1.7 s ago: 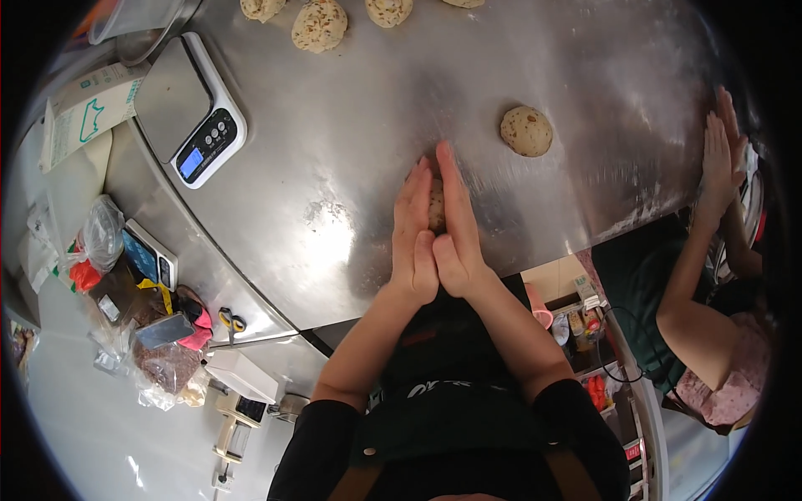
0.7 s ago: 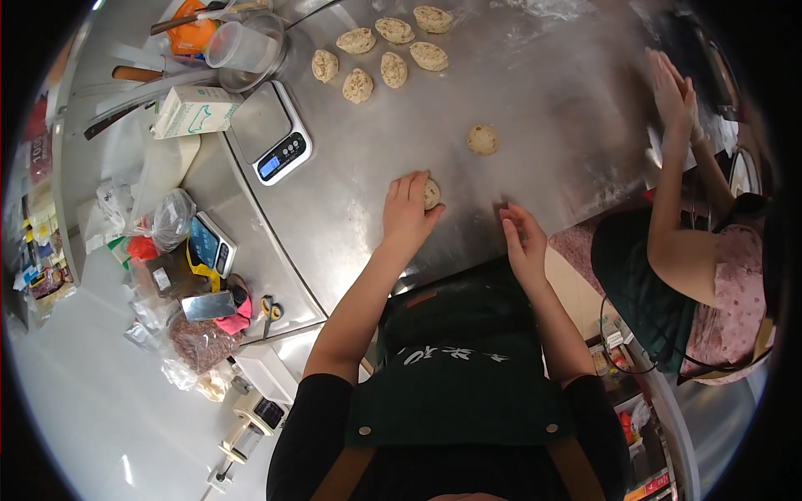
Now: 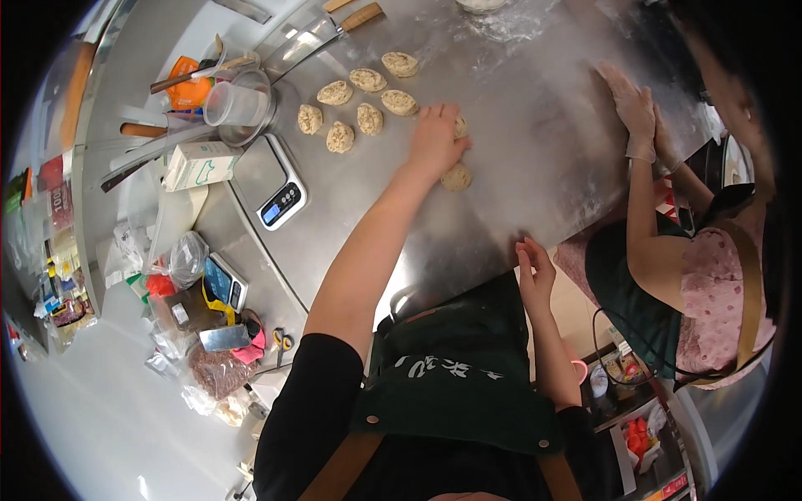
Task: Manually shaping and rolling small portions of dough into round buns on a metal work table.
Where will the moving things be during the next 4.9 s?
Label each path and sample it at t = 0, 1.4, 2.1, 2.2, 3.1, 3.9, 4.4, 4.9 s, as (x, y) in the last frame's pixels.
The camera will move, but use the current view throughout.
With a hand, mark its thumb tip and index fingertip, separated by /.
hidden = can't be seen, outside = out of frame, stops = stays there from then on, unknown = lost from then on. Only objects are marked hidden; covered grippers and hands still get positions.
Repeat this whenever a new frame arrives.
seeded dough portion: (400, 103) (361, 251) (352, 237) (358, 233) (356, 228) (368, 234) (379, 244) (376, 245)
left hand: (467, 143)/(457, 110) (387, 255)/(369, 237) (389, 265)/(372, 235) (390, 265)/(375, 234) (389, 260)/(366, 229) (376, 232)/(364, 224) (396, 237)/(394, 225) (397, 248)/(386, 237)
right hand: (521, 252)/(523, 239) (412, 263)/(401, 245) (396, 259)/(375, 235) (400, 258)/(379, 233) (394, 263)/(375, 233) (394, 234)/(401, 226) (369, 189)/(370, 185) (379, 199)/(373, 189)

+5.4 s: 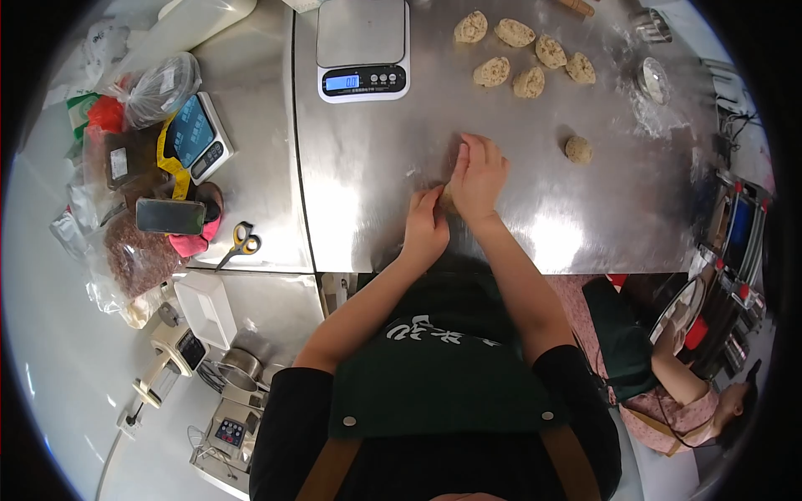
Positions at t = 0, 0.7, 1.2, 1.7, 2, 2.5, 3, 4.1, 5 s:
seeded dough portion: (449, 198) (460, 188) (456, 187) (455, 182) (464, 188) (458, 195) (449, 199) (452, 204) (454, 203)
left hand: (440, 214)/(440, 187) (448, 211)/(448, 180) (439, 197)/(450, 174) (438, 171)/(451, 157) (460, 185)/(467, 169) (449, 196)/(456, 171) (447, 206)/(451, 182) (439, 222)/(445, 192) (439, 231)/(439, 198)
right hand: (461, 149)/(463, 137) (466, 180)/(470, 162) (468, 159)/(474, 143) (478, 151)/(486, 137) (486, 196)/(491, 183) (482, 162)/(480, 153) (477, 162)/(476, 151) (479, 165)/(478, 153) (462, 193)/(473, 173)

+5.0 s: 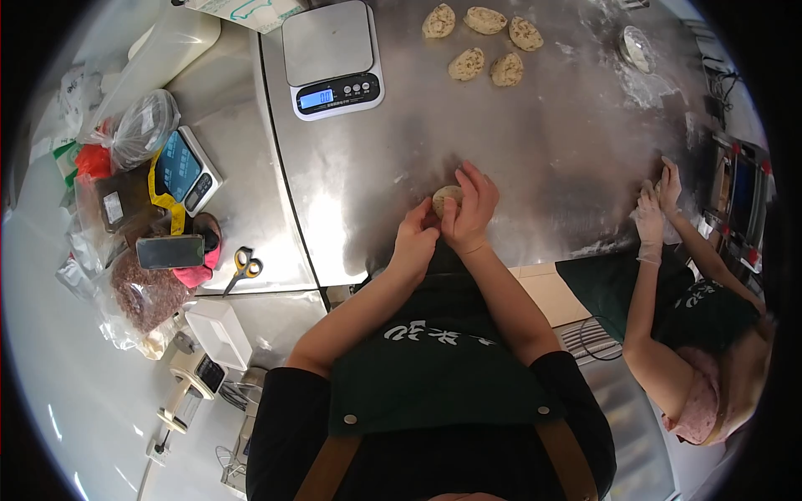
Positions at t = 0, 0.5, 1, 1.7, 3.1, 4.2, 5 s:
right hand: (453, 191)/(462, 169) (462, 179)/(469, 160) (456, 172)/(464, 154) (475, 178)/(485, 164) (469, 167)/(476, 151) (476, 189)/(484, 174) (464, 169)/(470, 153)

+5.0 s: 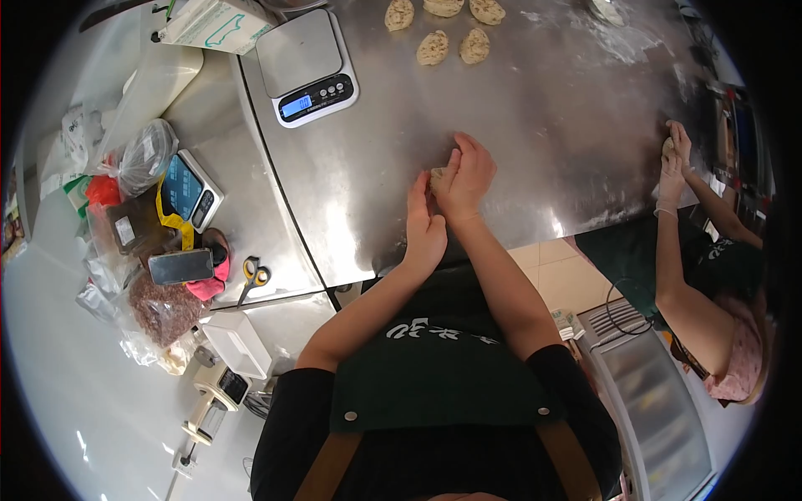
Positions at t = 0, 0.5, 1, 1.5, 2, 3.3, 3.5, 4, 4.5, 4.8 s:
seeded dough portion: (439, 180) (443, 186) (444, 196) (445, 185) (441, 176) (446, 187) (443, 173) (443, 182) (447, 190) (452, 197)
left hand: (436, 216)/(426, 171) (437, 224)/(430, 179) (435, 222)/(436, 177) (433, 217)/(432, 171) (427, 197)/(417, 156) (438, 221)/(436, 175) (437, 214)/(430, 165) (437, 214)/(433, 169) (441, 222)/(436, 177) (442, 238)/(435, 193)
right hand: (450, 153)/(453, 136) (457, 158)/(461, 142) (462, 162)/(466, 145) (470, 153)/(470, 139) (463, 144)/(466, 130) (469, 156)/(470, 142) (462, 135)/(463, 123) (462, 144)/(464, 133) (461, 149)/(462, 137) (478, 160)/(475, 151)

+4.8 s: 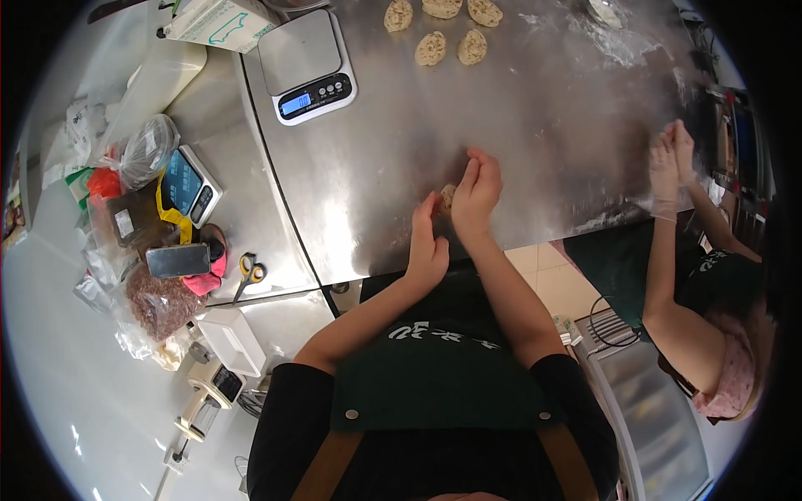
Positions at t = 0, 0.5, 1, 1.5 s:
seeded dough portion: (450, 198) (461, 224) (470, 184) (468, 191)
left hand: (439, 239)/(432, 194) (450, 257)/(454, 210) (458, 225)/(456, 176) (454, 226)/(459, 180)
right hand: (476, 161)/(473, 152) (483, 192)/(487, 178) (493, 154)/(496, 142) (490, 162)/(497, 148)

